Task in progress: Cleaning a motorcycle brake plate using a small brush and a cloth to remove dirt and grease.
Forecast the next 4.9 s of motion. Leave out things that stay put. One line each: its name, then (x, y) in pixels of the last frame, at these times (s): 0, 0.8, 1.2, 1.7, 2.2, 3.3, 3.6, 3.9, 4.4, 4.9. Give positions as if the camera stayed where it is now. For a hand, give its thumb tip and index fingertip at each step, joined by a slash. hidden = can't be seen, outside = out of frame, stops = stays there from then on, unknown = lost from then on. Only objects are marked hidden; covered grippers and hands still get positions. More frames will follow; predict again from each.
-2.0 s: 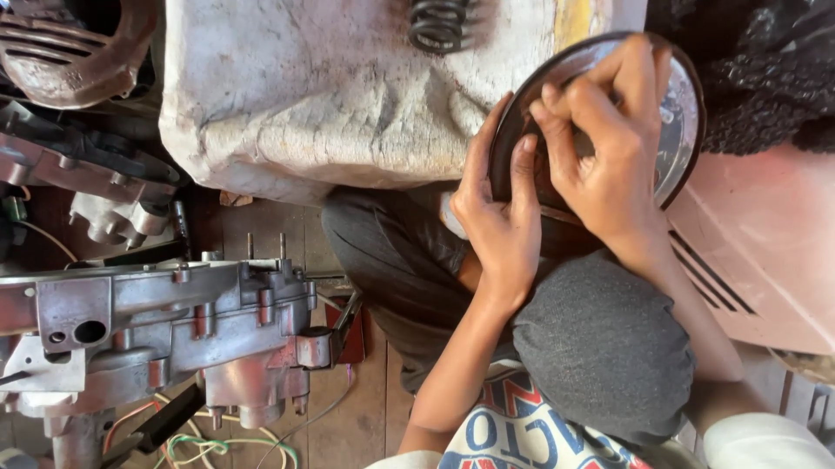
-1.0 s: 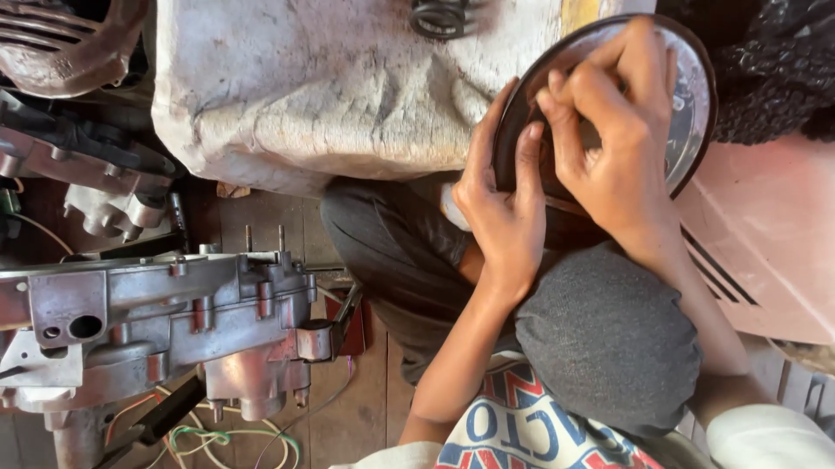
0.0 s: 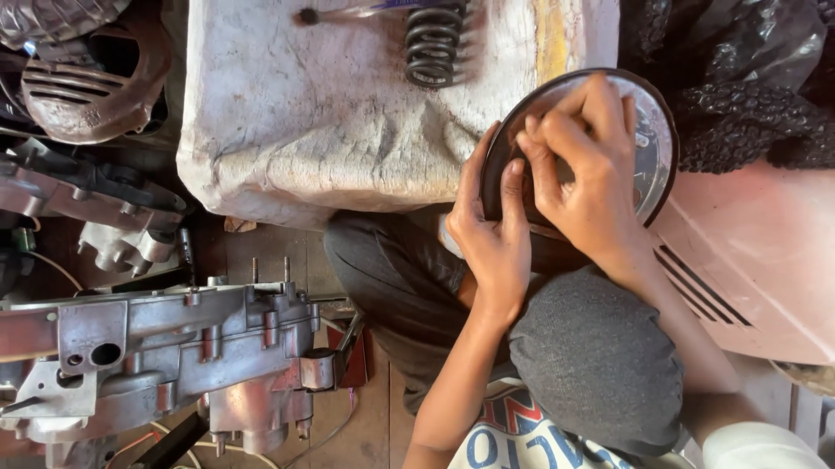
left hand: (514, 169)/(492, 130) (515, 168)/(492, 129) (515, 167)/(492, 129) (514, 173)/(489, 134) (498, 205)/(486, 168) (495, 192)/(481, 162) stops
right hand: (521, 123)/(537, 148) (524, 129)/(534, 152) (524, 125)/(536, 151) (518, 129)/(535, 154) (506, 150)/(522, 160) (508, 153)/(520, 171) (509, 148)/(523, 170) (511, 148)/(525, 169) (510, 153)/(520, 165) (508, 140)/(526, 172)

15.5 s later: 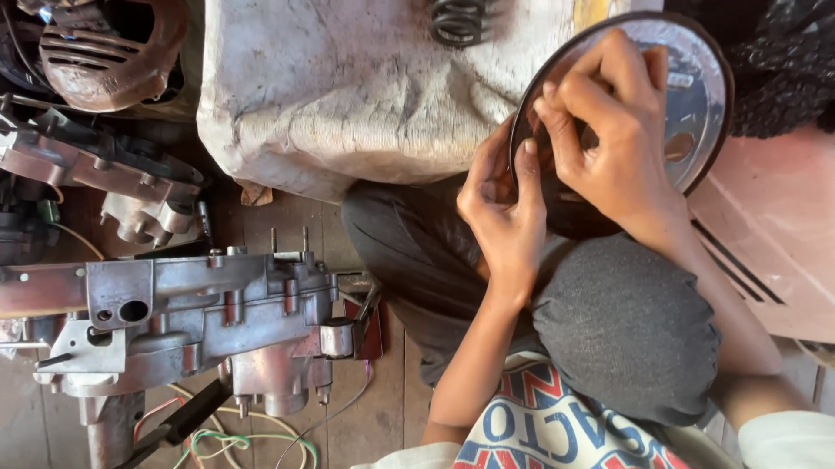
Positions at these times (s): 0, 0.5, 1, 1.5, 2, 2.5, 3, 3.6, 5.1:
round metal brake plate: (621, 124) (626, 125) (624, 127) (622, 129) (628, 122) (628, 121) (629, 121) (635, 114) (627, 122)
right hand: (536, 84)/(556, 113) (539, 93)/(556, 121) (539, 98)/(557, 121) (539, 103)/(551, 120) (542, 102)/(556, 124) (544, 97)/(554, 118) (545, 103)/(555, 121) (551, 101)/(555, 118) (691, 66)/(709, 77)

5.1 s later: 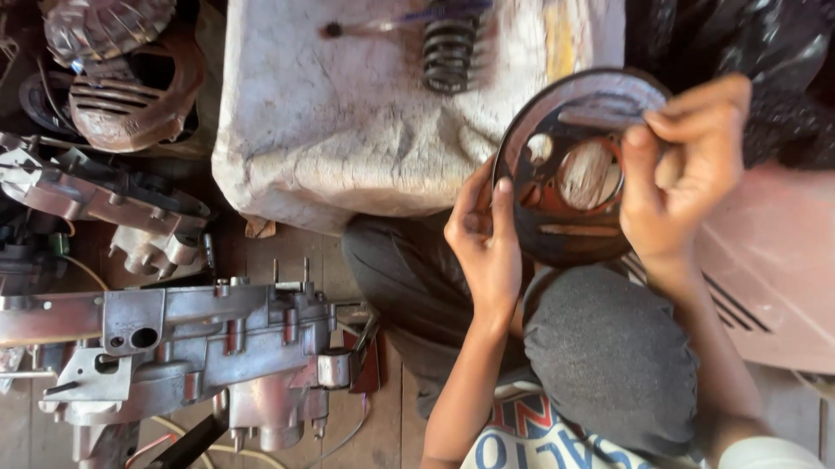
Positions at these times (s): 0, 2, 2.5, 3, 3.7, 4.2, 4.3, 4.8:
round metal brake plate: (590, 167) (551, 265) (591, 180) (582, 175) (590, 173) stops
left hand: (503, 186)/(496, 161) (445, 295)/(438, 256) (512, 210)/(503, 181) (513, 204)/(510, 167) (522, 208)/(513, 177) stops

